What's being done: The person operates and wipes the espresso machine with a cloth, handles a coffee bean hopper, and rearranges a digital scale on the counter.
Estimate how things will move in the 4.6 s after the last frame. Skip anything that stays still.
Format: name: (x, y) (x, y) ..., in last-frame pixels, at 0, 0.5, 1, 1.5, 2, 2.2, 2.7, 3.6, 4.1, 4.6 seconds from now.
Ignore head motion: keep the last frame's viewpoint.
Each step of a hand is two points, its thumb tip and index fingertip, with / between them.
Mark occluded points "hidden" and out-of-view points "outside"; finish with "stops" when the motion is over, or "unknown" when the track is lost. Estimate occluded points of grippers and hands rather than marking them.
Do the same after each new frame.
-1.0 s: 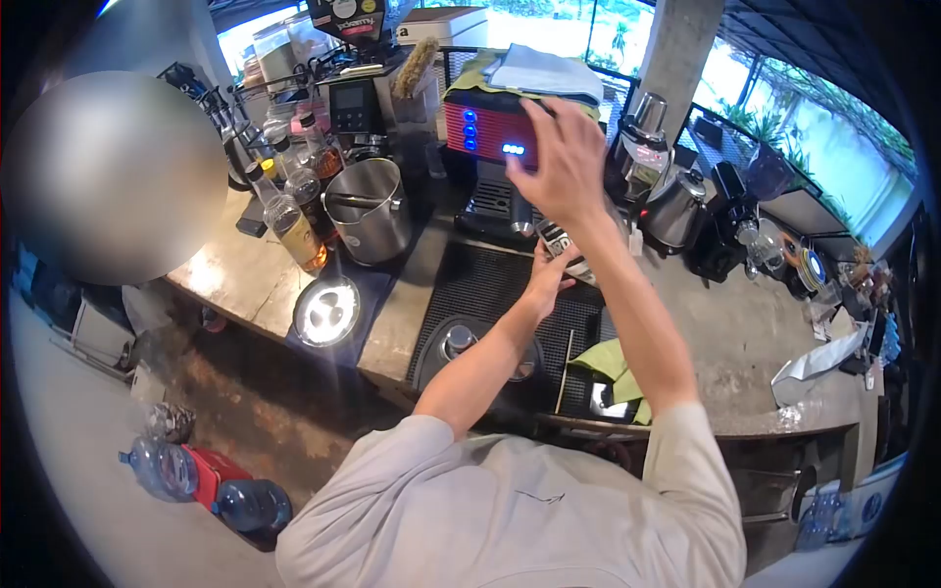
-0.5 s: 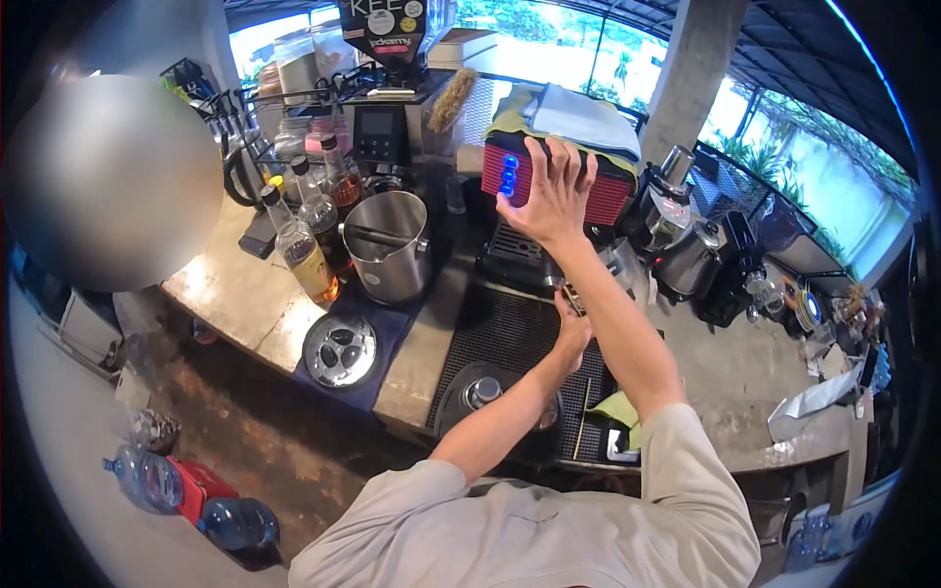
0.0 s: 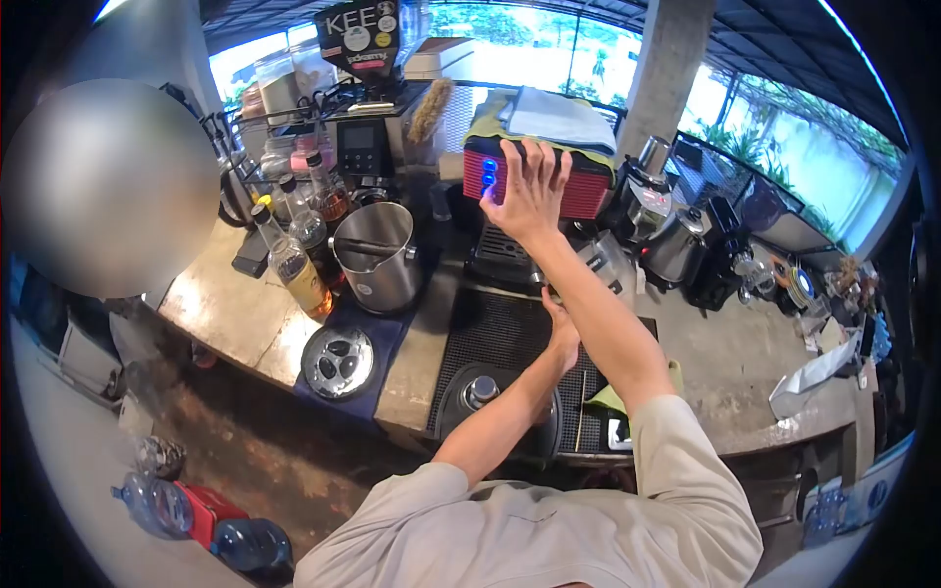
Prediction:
left hand: (594, 302)/(548, 287) (572, 312)/(573, 300) (608, 353)/(639, 353) (353, 483)/(358, 428) (220, 518)/(219, 503) (192, 492)/(197, 483) (135, 322)/(136, 316) (140, 269)/(143, 265) (137, 272)/(138, 266) (132, 264)/(131, 260)
right hand: (491, 191)/(508, 143) (490, 217)/(528, 154) (606, 410)/(614, 358) (645, 381)/(652, 356) (248, 472)/(238, 464) (206, 447)/(198, 436) (146, 317)/(145, 304) (143, 276)/(151, 268) (134, 264)/(139, 254) (149, 264)/(153, 256)

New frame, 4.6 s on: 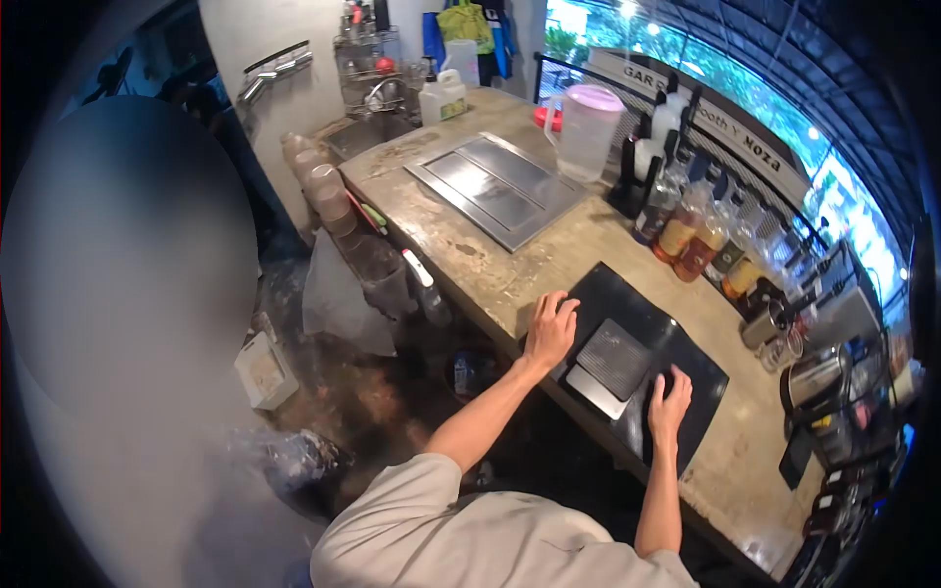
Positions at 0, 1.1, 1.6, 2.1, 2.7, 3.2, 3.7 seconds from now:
small clear cup: hidden hidden (329, 73) (367, 64) (435, 69) (390, 30) outside
left hand: (577, 317)/(576, 305) (306, 400)/(300, 396) (225, 163)/(222, 156) (372, 72)/(378, 59) (441, 72)/(446, 57) (399, 28)/(391, 20) outside
right hand: (660, 374)/(672, 362) (370, 294)/(369, 284) (434, 201)/(428, 204) (350, 271)/(360, 269) (228, 284)/(229, 295) (241, 307)/(242, 318) (269, 369)/(276, 382)

